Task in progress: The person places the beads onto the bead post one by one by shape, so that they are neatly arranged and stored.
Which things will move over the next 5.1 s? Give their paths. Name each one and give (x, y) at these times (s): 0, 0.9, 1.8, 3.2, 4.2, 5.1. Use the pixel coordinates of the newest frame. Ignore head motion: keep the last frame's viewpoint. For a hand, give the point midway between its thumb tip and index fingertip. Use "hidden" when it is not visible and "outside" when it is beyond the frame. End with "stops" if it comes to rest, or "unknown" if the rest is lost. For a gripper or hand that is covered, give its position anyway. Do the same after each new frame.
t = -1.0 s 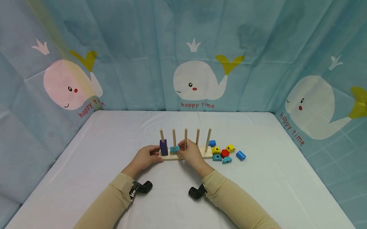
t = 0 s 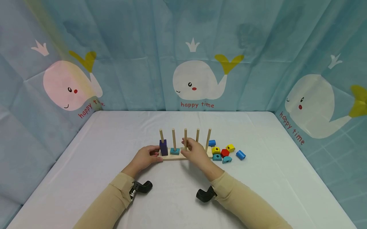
teal flat bead: (227, 160) (227, 160) (225, 162) (220, 145) (181, 127) (173, 130)
right hand: (178, 145) (213, 148) (222, 162) (217, 147) (178, 128) (169, 131)

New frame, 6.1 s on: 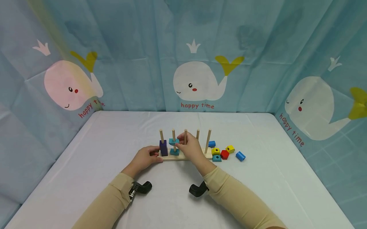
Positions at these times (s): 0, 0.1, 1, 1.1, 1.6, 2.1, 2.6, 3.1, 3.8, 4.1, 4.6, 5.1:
teal flat bead: (174, 141) (174, 143) (174, 149) stops
teal flat bead: (217, 158) (217, 158) (217, 158) (217, 158) (217, 158) (217, 158) (217, 158) (217, 158) (216, 163) (216, 164) (214, 163) (207, 149)
right hand: (172, 142) (172, 143) (173, 148) (173, 147) (176, 142) (188, 142) (209, 146) (214, 154) (212, 161) (211, 167) (210, 162) (202, 148)

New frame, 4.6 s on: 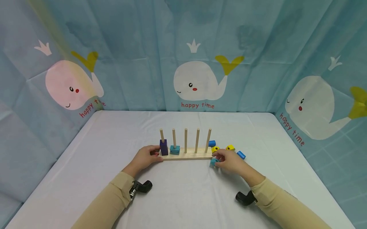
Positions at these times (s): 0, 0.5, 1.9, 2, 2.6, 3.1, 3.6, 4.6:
teal flat bead: (214, 163) (207, 148) (172, 127) (172, 127) (173, 131) (175, 140) (175, 146) (175, 146)
right hand: (211, 162) (202, 148) (170, 127) (170, 127) (172, 129) (172, 141) (173, 147) (176, 136)

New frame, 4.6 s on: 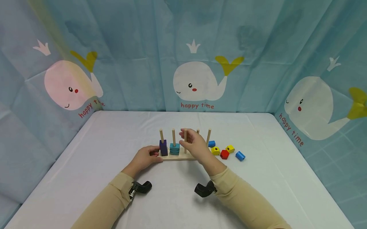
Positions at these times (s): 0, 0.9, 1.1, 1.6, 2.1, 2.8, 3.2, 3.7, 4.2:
red hexagonal bead: (224, 154) (224, 154) (224, 154) (224, 154) (224, 154) (224, 156) (224, 157) (223, 150) (217, 127)
right hand: (175, 136) (201, 128) (210, 130) (222, 144) (223, 152) (223, 155) (224, 158) (218, 149) (213, 128)

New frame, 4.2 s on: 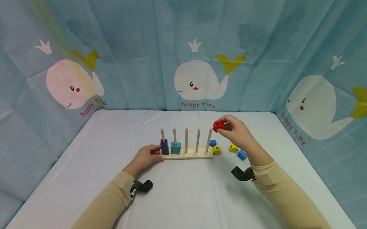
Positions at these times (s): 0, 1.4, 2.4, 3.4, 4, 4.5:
red hexagonal bead: (218, 126) (186, 131) (186, 148) stops
right hand: (214, 127) (184, 129) (185, 148) (192, 143) (210, 144) (214, 147)

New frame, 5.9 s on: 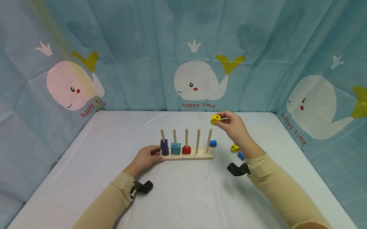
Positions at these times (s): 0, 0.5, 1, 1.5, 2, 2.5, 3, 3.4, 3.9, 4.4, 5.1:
yellow bead: (216, 120) (193, 119) (186, 125) (187, 129) (187, 136) (186, 145) stops
right hand: (212, 120) (190, 119) (182, 125) (183, 128) (185, 136) (185, 146) (185, 146) (188, 143) (198, 143) (227, 139) (229, 148)

